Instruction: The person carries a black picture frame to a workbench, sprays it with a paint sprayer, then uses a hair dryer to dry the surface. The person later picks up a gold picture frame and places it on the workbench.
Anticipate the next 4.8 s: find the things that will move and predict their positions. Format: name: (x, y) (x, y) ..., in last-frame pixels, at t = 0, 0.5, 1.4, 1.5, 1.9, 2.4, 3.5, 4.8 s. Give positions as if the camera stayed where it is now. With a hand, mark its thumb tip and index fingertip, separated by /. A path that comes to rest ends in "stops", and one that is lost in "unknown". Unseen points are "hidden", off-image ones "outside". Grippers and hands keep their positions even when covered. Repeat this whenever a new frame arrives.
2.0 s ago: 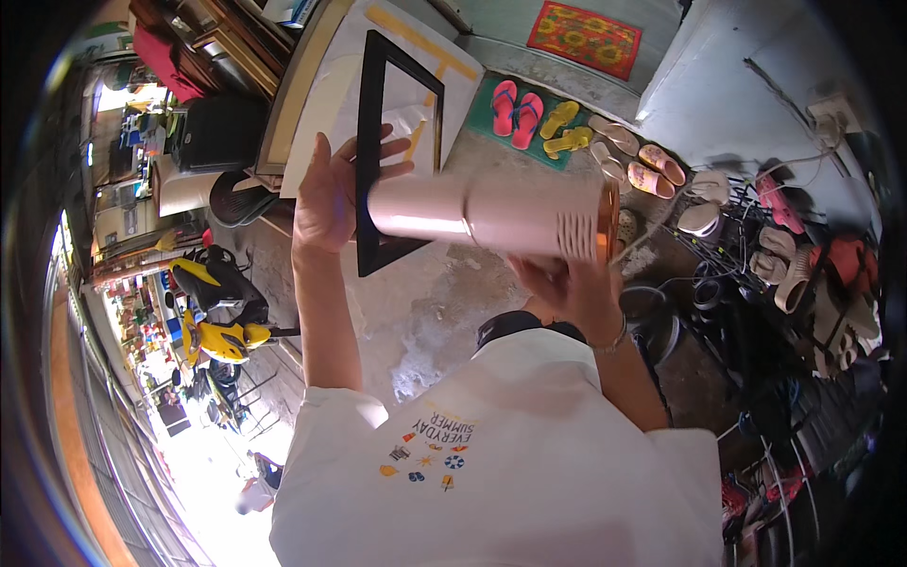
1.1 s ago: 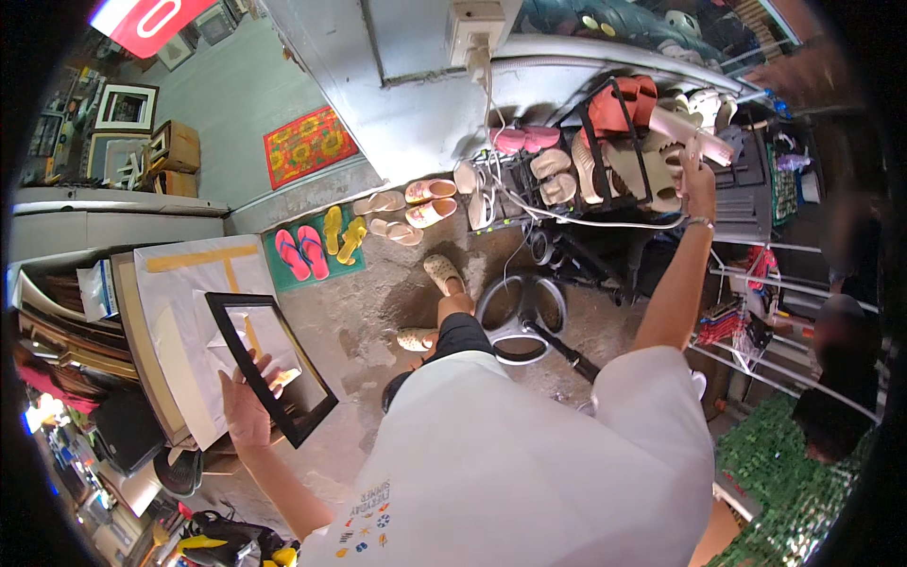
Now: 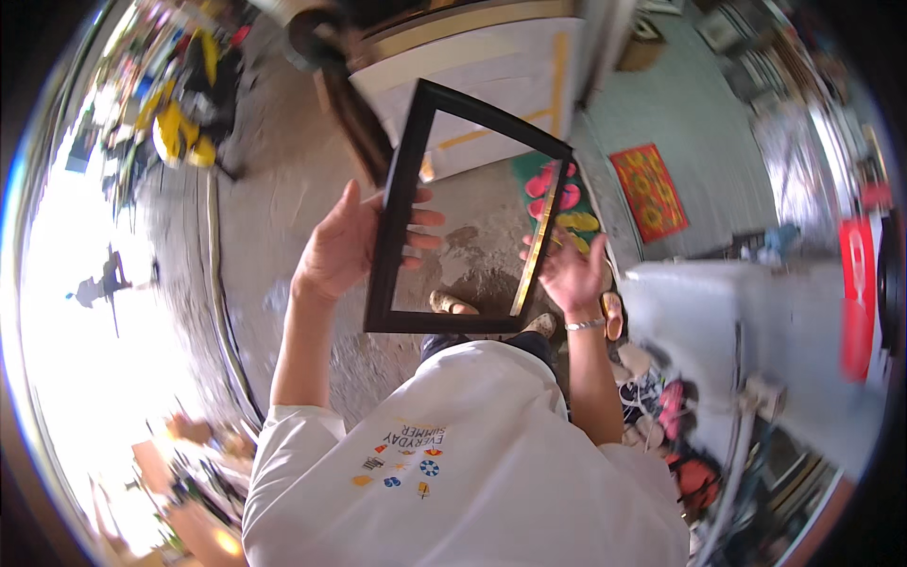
black picture frame: (468, 213) (270, 233) (146, 300) (140, 306) (128, 330) (121, 362) (118, 391) (127, 412)
left hand: (345, 176)/(425, 192) (223, 275)/(258, 252) (146, 346)/(155, 326) (142, 351)/(149, 330) (132, 367)/(137, 351) (127, 392)/(131, 380) (120, 408)/(122, 401) (129, 423)/(130, 418)
right hand: (609, 236)/(551, 221) (309, 147)/(305, 177) (132, 249)/(144, 269) (125, 258)/(136, 278) (114, 296)/(122, 312) (110, 339)/(116, 351) (110, 376)/(115, 381) (122, 406)/(125, 407)

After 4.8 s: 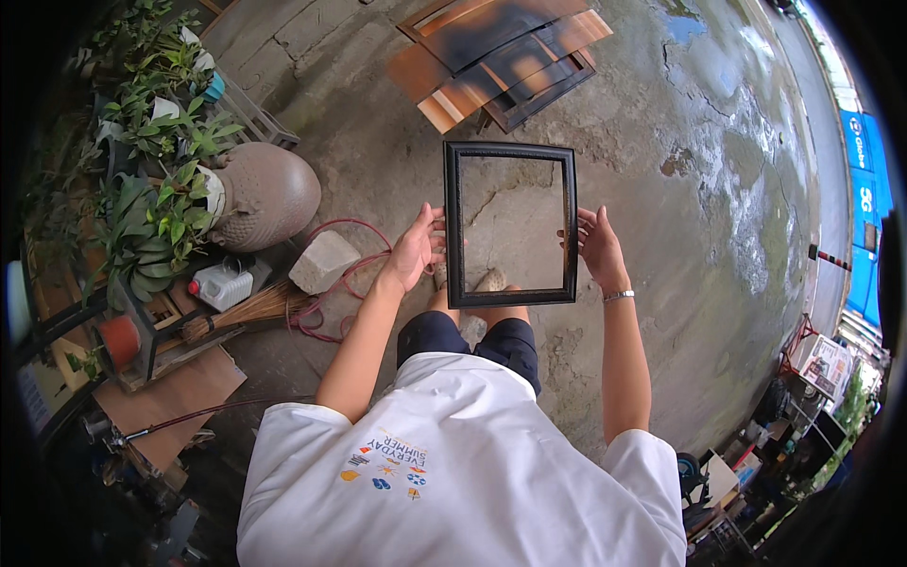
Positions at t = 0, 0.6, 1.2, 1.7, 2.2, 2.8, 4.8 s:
black picture frame: (512, 224) (535, 83) (536, 71) (530, 82) stops
red air hose: (337, 283) (337, 283) (337, 283) (337, 283) (337, 283) (337, 283) (302, 343)
left hand: (426, 203)/(456, 212) (488, 86)/(500, 96) (495, 77)/(506, 89) (489, 92)/(500, 103) (489, 99)/(492, 111) (476, 291)/(482, 290) (305, 430)/(298, 414)
right hand: (603, 209)/(571, 211) (588, 57)/(569, 68) (585, 42)/(566, 55) (567, 49)/(557, 64) (575, 54)/(574, 59) (536, 168)/(533, 162) (194, 485)/(189, 484)

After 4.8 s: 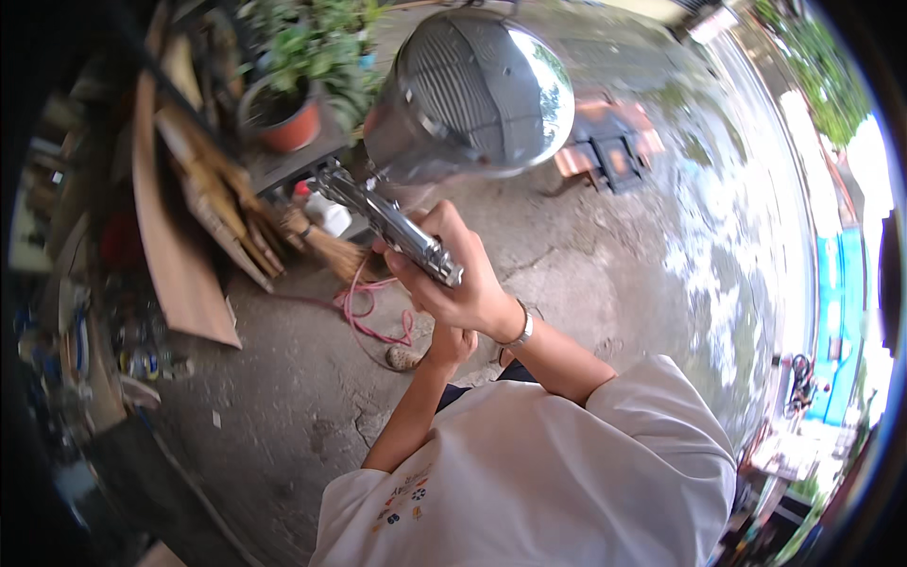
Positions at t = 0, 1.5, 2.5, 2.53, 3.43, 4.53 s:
metal paint spray gun: (425, 163) (694, 215) (681, 213) (685, 215) (692, 226) (654, 224)
red air hose: (368, 305) (535, 335) (539, 371) (538, 371) (495, 372) (526, 442)
left hand: (473, 314)/(473, 293) (533, 289)/(525, 294) (503, 364)/(500, 364) (503, 363)/(499, 364) (465, 266)/(450, 267) (577, 249)/(556, 250)
right hand: (398, 264)/(418, 243) (684, 216)/(680, 220) (667, 219)/(664, 221) (673, 218)/(670, 220) (683, 229)/(679, 232) (653, 238)/(653, 235)

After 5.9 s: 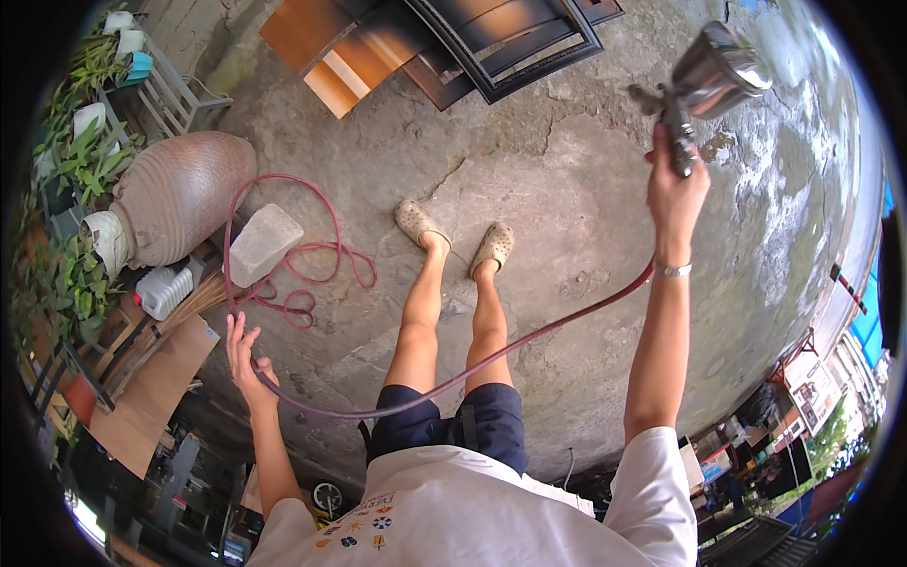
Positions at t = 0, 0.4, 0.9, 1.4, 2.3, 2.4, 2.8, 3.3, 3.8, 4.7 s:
metal paint spray gun: (694, 96) (724, 122) (589, 151) (823, 117) (495, 2) outside hidden outside outside (409, 374)
red air hose: (418, 400) (414, 382) (361, 425) (360, 365) (279, 346) (275, 316) (263, 194) (128, 280) (129, 88) (128, 28)
left hand: (262, 350)/(256, 329) (249, 339)/(245, 319) (242, 330)/(239, 308) (183, 327)/(189, 304) (151, 282)/(166, 263) (152, 272)/(167, 254) (143, 239)/(158, 226) (93, 184)/(117, 170) unknown
right hand: (656, 130)/(659, 140) (688, 145)/(683, 150) (552, 210)/(563, 215) (786, 106)/(768, 111) (462, 65)/(477, 63) (513, 11)/(525, 17) outside (352, 52)/(373, 51) outside (383, 318)/(381, 302)

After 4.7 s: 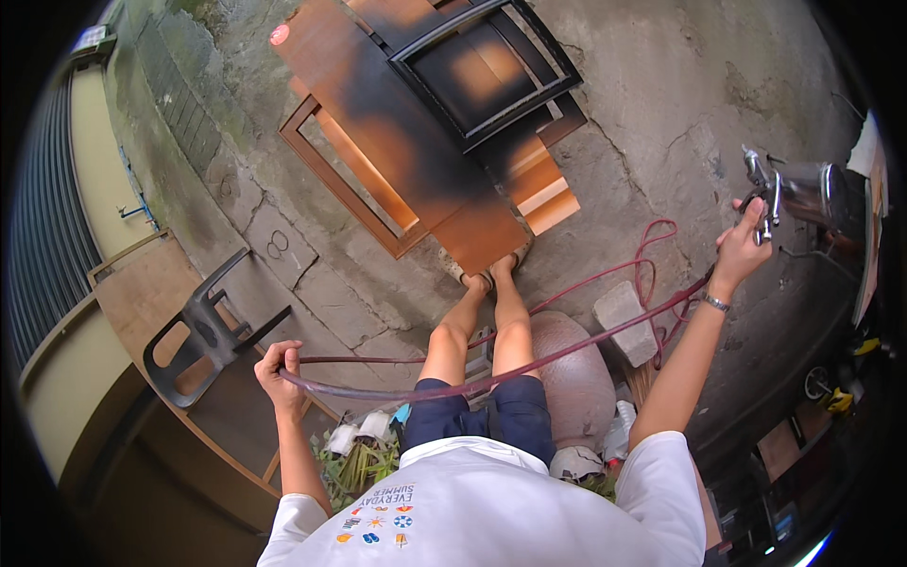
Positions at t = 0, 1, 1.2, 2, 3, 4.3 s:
metal paint spray gun: (791, 194) (550, 213) (650, 157) (558, 207) (666, 100) (629, 38)
red air hose: (475, 386) (418, 432) (455, 389) (429, 450) (445, 404) (409, 341)
left hand: (292, 343)/(295, 346) (285, 349)/(295, 349) (301, 351)/(306, 350) (289, 367)/(304, 363) (294, 349)/(307, 347) (257, 329)/(280, 341)
right hand: (758, 198)/(742, 201) (528, 263)/(536, 259) (621, 179)/(615, 185) (534, 267)/(546, 261) (644, 130)/(645, 147) (595, 64)/(593, 87)

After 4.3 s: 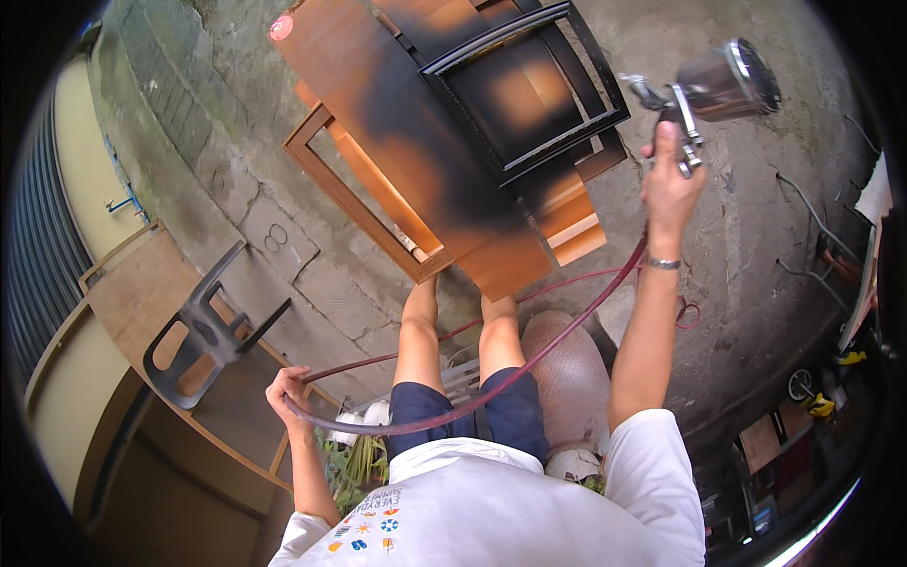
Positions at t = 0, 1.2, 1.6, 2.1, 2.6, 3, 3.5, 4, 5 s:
metal paint spray gun: (700, 102) (652, 81) (463, 96) outside (517, 93) (492, 293) (514, 389) (432, 268) (523, 394)
red air hose: (461, 412) (453, 420) (412, 463) (449, 408) (368, 438) (255, 426) (218, 357) (165, 274) (208, 305)
left hand: (285, 376)/(305, 378) (288, 366)/(308, 364) (282, 370)/(306, 361) (302, 374)/(312, 381) (260, 345)/(275, 348) (185, 339)/(207, 346) (142, 245)/(158, 256) (125, 172)/(140, 193) (152, 161)/(150, 183)
right hand: (661, 125)/(649, 142) (620, 117)/(616, 131) (453, 183)/(482, 185) (664, 5)/(676, 44) (494, 156)/(511, 162) (427, 317)/(433, 309) (481, 370)/(472, 354) (381, 249)/(381, 244) (503, 368)/(483, 358)

